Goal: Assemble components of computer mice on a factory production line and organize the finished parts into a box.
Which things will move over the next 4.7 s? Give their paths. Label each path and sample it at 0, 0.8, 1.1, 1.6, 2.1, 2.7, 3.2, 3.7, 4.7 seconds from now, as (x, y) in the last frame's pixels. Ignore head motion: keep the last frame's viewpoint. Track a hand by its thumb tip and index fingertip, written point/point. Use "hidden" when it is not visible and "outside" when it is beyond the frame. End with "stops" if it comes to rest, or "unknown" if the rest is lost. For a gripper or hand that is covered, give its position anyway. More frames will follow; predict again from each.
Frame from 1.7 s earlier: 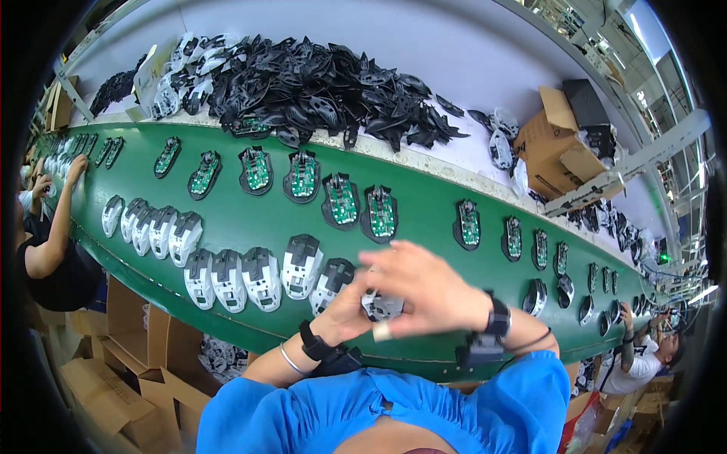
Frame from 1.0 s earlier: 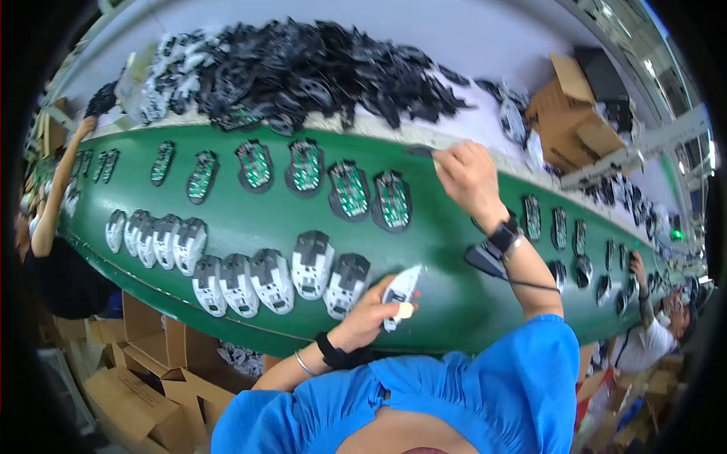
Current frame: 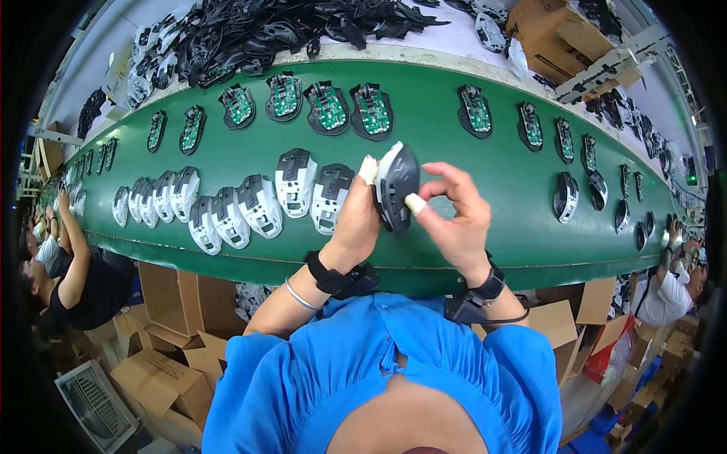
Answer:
white and gray mouse shell: (392, 185) (392, 197) (396, 195) (417, 230) (429, 236) (527, 186) stops
white and gray mouse shell: (332, 197) (332, 197) (332, 197) (332, 197) (332, 197) (332, 197) (335, 211) (306, 215) (334, 179)
white and gray mouse shell: (295, 182) (295, 182) (295, 182) (295, 182) (295, 182) (295, 182) (298, 183) (274, 178) (276, 188)
black mouse side panel: (401, 187) (393, 214) (400, 208) hidden hidden hidden hidden hidden hidden
black mouse side panel: hidden hidden hidden hidden hidden hidden hidden (432, 181) (356, 172)
left hand: (360, 162)/(396, 160) (399, 221)/(388, 167) (402, 221)/(392, 171) (405, 261)/(402, 220) (406, 267)/(417, 218) (349, 233)/(331, 172) (341, 251)/(340, 192) (300, 250)/(308, 193) (330, 153)/(340, 146)
right hand: (417, 198)/(430, 164) (410, 212)/(409, 150) (420, 193)/(410, 160) (424, 248)/(417, 208) (429, 259)/(425, 213) (458, 114)/(472, 90) (387, 28)/(385, 23) (450, 182)/(451, 176) (358, 180)/(363, 184)

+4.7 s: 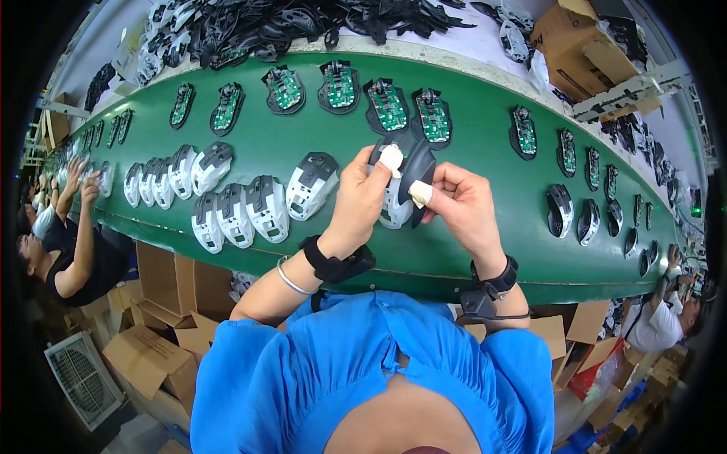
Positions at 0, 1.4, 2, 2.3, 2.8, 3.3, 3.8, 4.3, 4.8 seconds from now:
white and gray mouse shell: (392, 184) (389, 259) (346, 168) (373, 195) (355, 185) (357, 194) (358, 184) (357, 193) (370, 184)
black mouse side panel: hidden hidden hidden hidden (430, 185) (435, 196) (367, 187) (372, 207) (380, 195)
left hand: (389, 155)/(395, 149) (386, 299)/(402, 228) (336, 157)/(367, 150) (365, 193)/(390, 177) (345, 172)/(374, 171) (335, 177)/(366, 173) (334, 166)/(366, 163) (367, 208)/(366, 173) (381, 232)/(372, 165)
right hand: (419, 188)/(421, 192) (394, 297)/(383, 216) (336, 101)/(333, 68) (370, 32)/(377, 26) (442, 188)/(438, 185) (439, 202)/(446, 187) (380, 190)/(388, 181) (383, 213)/(393, 172) (405, 176)/(400, 146)

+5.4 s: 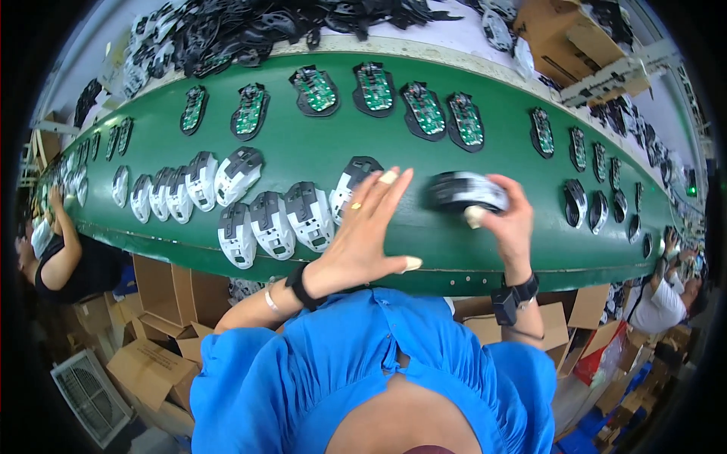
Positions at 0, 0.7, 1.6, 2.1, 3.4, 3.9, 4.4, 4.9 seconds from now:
white and gray mouse shell: (468, 194) (536, 207) stops
white and gray mouse shell: (309, 216) (345, 195) (313, 230) (324, 231) (164, 291) hidden hidden hidden
white and gray mouse shell: (273, 225) (273, 225) (268, 179) (257, 183) hidden hidden hidden hidden
white and gray mouse shell: (236, 235) (236, 235) (224, 184) (213, 185) hidden hidden hidden hidden
left hand: (410, 262)/(408, 175) (278, 243)/(248, 196) (296, 200)/(271, 166) (288, 203)/(264, 171) (227, 310)/(238, 291) (246, 287)/(256, 286) (299, 242)/(304, 237) (307, 252)/(317, 246)
right hand: (476, 212)/(490, 178) (359, 240)/(322, 203) (352, 245)/(309, 206) (361, 242)/(324, 206) (178, 303)/(171, 275) (266, 258)/(253, 240) (342, 251)/(355, 245) (398, 314)/(419, 312)

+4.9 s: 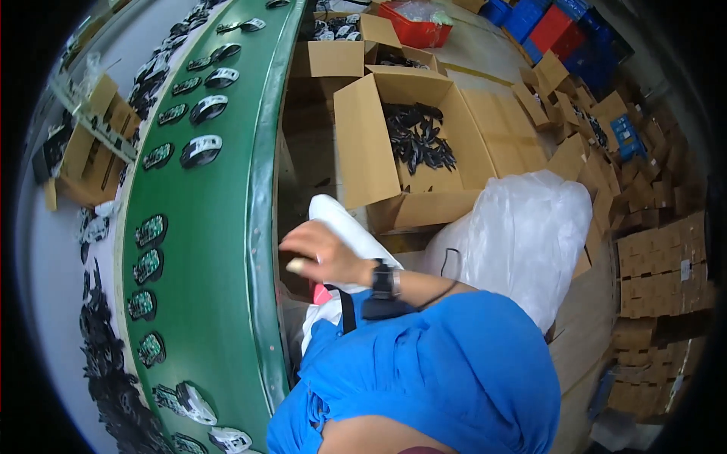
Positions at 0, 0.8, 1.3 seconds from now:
left hand: (267, 350)/(262, 341) (380, 161)/(369, 138) (382, 157)/(357, 148)
right hand: (295, 268)/(286, 248) (478, 189)/(496, 179) (480, 199)/(493, 201)

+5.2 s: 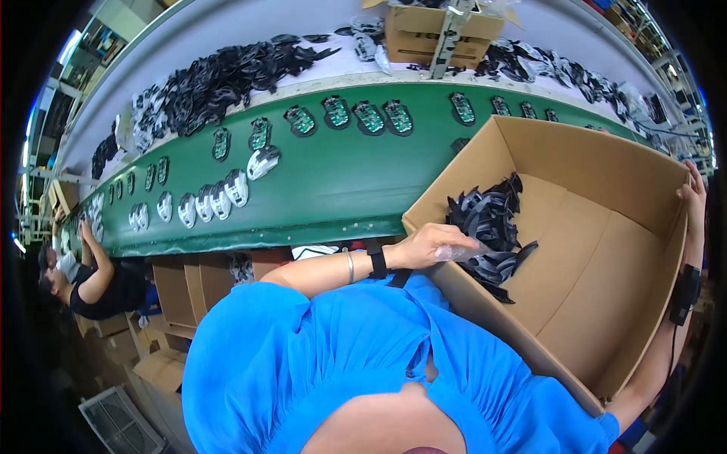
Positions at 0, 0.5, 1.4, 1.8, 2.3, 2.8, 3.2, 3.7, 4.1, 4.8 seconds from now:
large open cardboard box: (562, 250) (557, 243) (347, 158) (156, 99) (226, 55) (245, 43) (260, 36) (196, 57) (244, 57) (298, 331)
batch of black plastic panels: (488, 233) (481, 230) (309, 158) (186, 115) (249, 80) (253, 81) (267, 78) hidden hidden hidden
clear plastic scrap: (460, 251) (433, 241) (293, 170) (242, 154) (228, 109) (233, 112) (224, 104) (227, 108) (244, 127) (301, 238)
left hand: (458, 254)/(472, 246) (428, 262)/(427, 237) (296, 195)/(297, 176) (231, 169)/(236, 154) (237, 119)/(243, 115) (238, 116)/(244, 112) (231, 103)/(230, 105) (238, 97)/(234, 105) (245, 115)/(244, 131) (285, 223)/(285, 232)
right hand: (684, 183)/(684, 155) (686, 193)/(678, 191) unknown

